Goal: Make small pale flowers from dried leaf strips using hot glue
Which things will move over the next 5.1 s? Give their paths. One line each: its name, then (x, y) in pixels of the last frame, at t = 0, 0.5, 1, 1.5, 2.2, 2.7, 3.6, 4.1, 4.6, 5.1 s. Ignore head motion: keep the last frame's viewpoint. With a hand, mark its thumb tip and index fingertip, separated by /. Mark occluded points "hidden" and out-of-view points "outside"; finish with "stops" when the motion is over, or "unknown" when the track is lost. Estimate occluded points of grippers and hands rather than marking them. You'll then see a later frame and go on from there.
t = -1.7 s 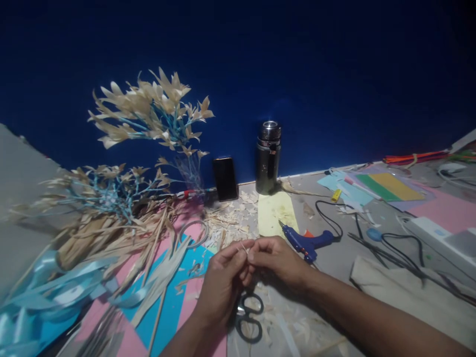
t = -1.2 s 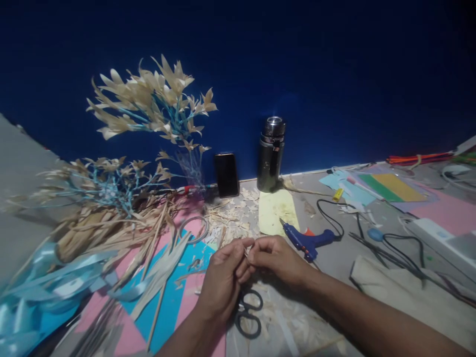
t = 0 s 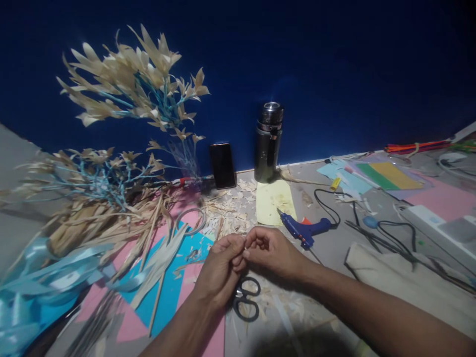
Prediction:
small pale dried-leaf flower piece: (245, 248) (246, 245) (247, 240) (248, 244) (238, 235) (233, 234) (242, 236) (240, 238) (238, 238) (237, 247)
left hand: (247, 238)/(241, 251) (247, 235)/(242, 259) (250, 237)/(249, 254) (253, 246)/(251, 249) (237, 230)/(233, 236) (232, 227)/(229, 235) (241, 234)/(236, 239) (239, 234)/(233, 238) (235, 231)/(224, 239) (235, 232)/(227, 239)
right hand: (243, 257)/(247, 251) (253, 249)/(251, 253) (245, 239)/(246, 238) (248, 243)/(254, 247) (255, 170)/(255, 173) unknown

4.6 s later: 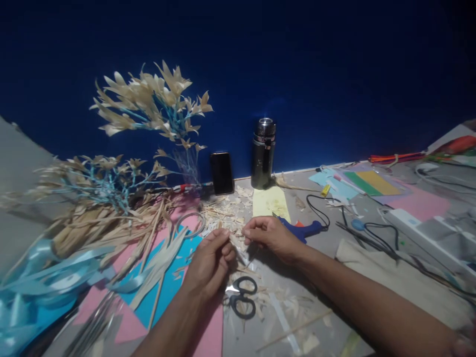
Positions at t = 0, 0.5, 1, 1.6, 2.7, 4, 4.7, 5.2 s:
small pale dried-leaf flower piece: (236, 236) (235, 245) (236, 247) (244, 242) (244, 244) (248, 236) (245, 241) (244, 242)
left hand: (233, 230)/(223, 238) (233, 230)/(225, 237) (236, 231)/(230, 238) (245, 239)/(238, 244) (246, 240)/(236, 245) (244, 237)/(237, 241) (245, 239)/(236, 244) (244, 238)/(234, 243)
right hand: (241, 234)/(244, 237) (238, 246)/(242, 247) (237, 247)/(241, 247) (238, 235)/(244, 234) (242, 238)/(243, 236) (246, 224)/(251, 234) (244, 231)/(250, 237) (246, 236)/(251, 236)

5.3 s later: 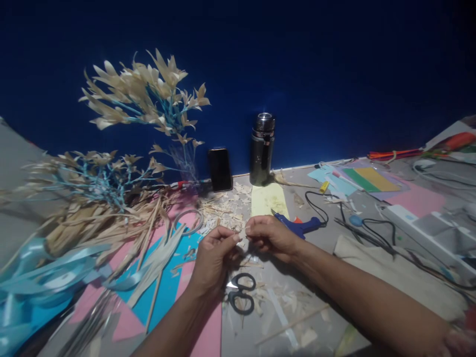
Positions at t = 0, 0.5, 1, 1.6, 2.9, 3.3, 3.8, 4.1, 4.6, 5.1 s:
left hand: (242, 235)/(232, 240) (236, 231)/(230, 235) (234, 230)/(225, 237) (234, 229)/(223, 237) (240, 234)/(230, 238) (243, 238)/(234, 241) (245, 239)/(237, 234) (246, 240)/(240, 241) (244, 237)/(238, 239) (239, 230)/(234, 239)
right hand: (246, 234)/(249, 233) (247, 230)/(250, 231) (244, 236)/(247, 238) (249, 229)/(244, 236) (240, 242)/(245, 243) (241, 231)/(246, 229) (243, 231)/(248, 231) (242, 231)/(248, 232) (243, 229)/(247, 233) (255, 216)/(255, 221)

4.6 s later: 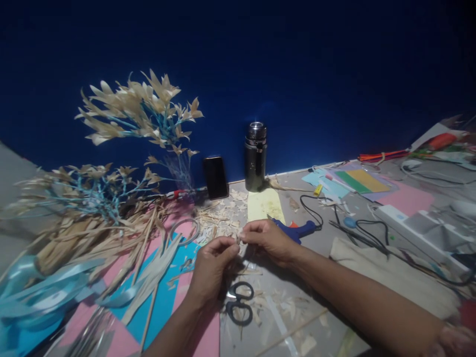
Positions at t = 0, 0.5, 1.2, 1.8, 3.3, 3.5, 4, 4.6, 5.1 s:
small pale dried-leaf flower piece: (242, 247) (236, 242) (231, 228) (246, 222) (251, 224) (251, 224) (249, 219) (262, 224) (264, 225)
blue hot glue gun: (295, 232) (295, 232) (288, 231) (290, 230) (280, 238) (280, 239) (280, 231) hidden hidden
left hand: (240, 245)/(234, 247) (234, 238)/(231, 248) (231, 224)/(227, 236) (244, 217)/(240, 227) (251, 218)/(250, 228) (252, 218)/(250, 229) (251, 216)/(247, 228) (262, 224)/(257, 232) (264, 229)/(257, 228)
right hand: (239, 237)/(243, 241) (250, 223)/(251, 228) (307, 233)/(289, 228) (304, 231)/(289, 225) (282, 248)/(288, 247) (282, 248)/(288, 248) (292, 236)/(285, 234) (262, 212)/(265, 224) (264, 216)/(268, 224)

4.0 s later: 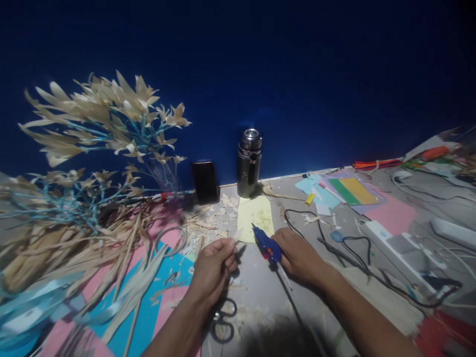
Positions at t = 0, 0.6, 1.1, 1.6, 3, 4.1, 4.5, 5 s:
small pale dried-leaf flower piece: (237, 242) (249, 250) (252, 249) (251, 251) (226, 254) (192, 246) (216, 252) (235, 265)
blue hot glue gun: (269, 246) hidden hidden hidden (260, 257) stops
pale dried-leaf petal: hidden hidden hidden hidden hidden (224, 212) (231, 251) (243, 259)
left hand: (239, 241)/(234, 250) (249, 253)/(244, 256) (251, 256)/(245, 251) (250, 253)/(247, 258) (226, 255)/(221, 266) (191, 251)/(188, 258) (217, 255)/(214, 256) (236, 265)/(227, 270)
right hand: (279, 252)/(273, 250) (250, 240)/(253, 247) (252, 240)/(256, 247) (250, 243)/(255, 250) (255, 229)/(256, 235) (219, 211)/(225, 217) (237, 254)/(239, 253) (248, 262)/(246, 260)

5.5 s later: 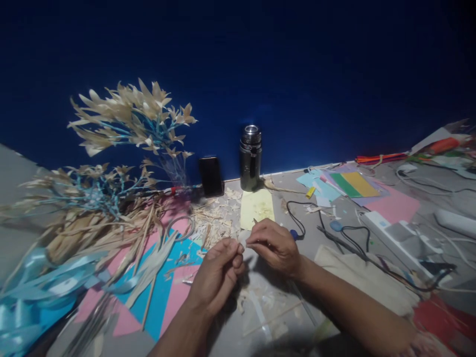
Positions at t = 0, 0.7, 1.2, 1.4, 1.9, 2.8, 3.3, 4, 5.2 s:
small pale dried-leaf flower piece: (242, 241) (242, 246) (246, 248) (245, 247) (247, 250) (243, 239) (242, 240) (242, 242) (245, 249)
left hand: (241, 244)/(236, 249) (241, 245)/(238, 255) (245, 253)/(242, 258) (244, 254)/(241, 257) (244, 254)/(241, 257) (241, 243)/(238, 250) (239, 241)/(236, 248) (239, 242)/(236, 245) (244, 252)/(239, 248)
right hand: (250, 241)/(246, 245) (255, 243)/(246, 247) (257, 248)/(249, 252) (259, 252)/(250, 254) (261, 255)/(249, 256) (247, 238)/(250, 243) (241, 242)/(244, 248) (242, 243)/(246, 248) (243, 245)/(249, 252)

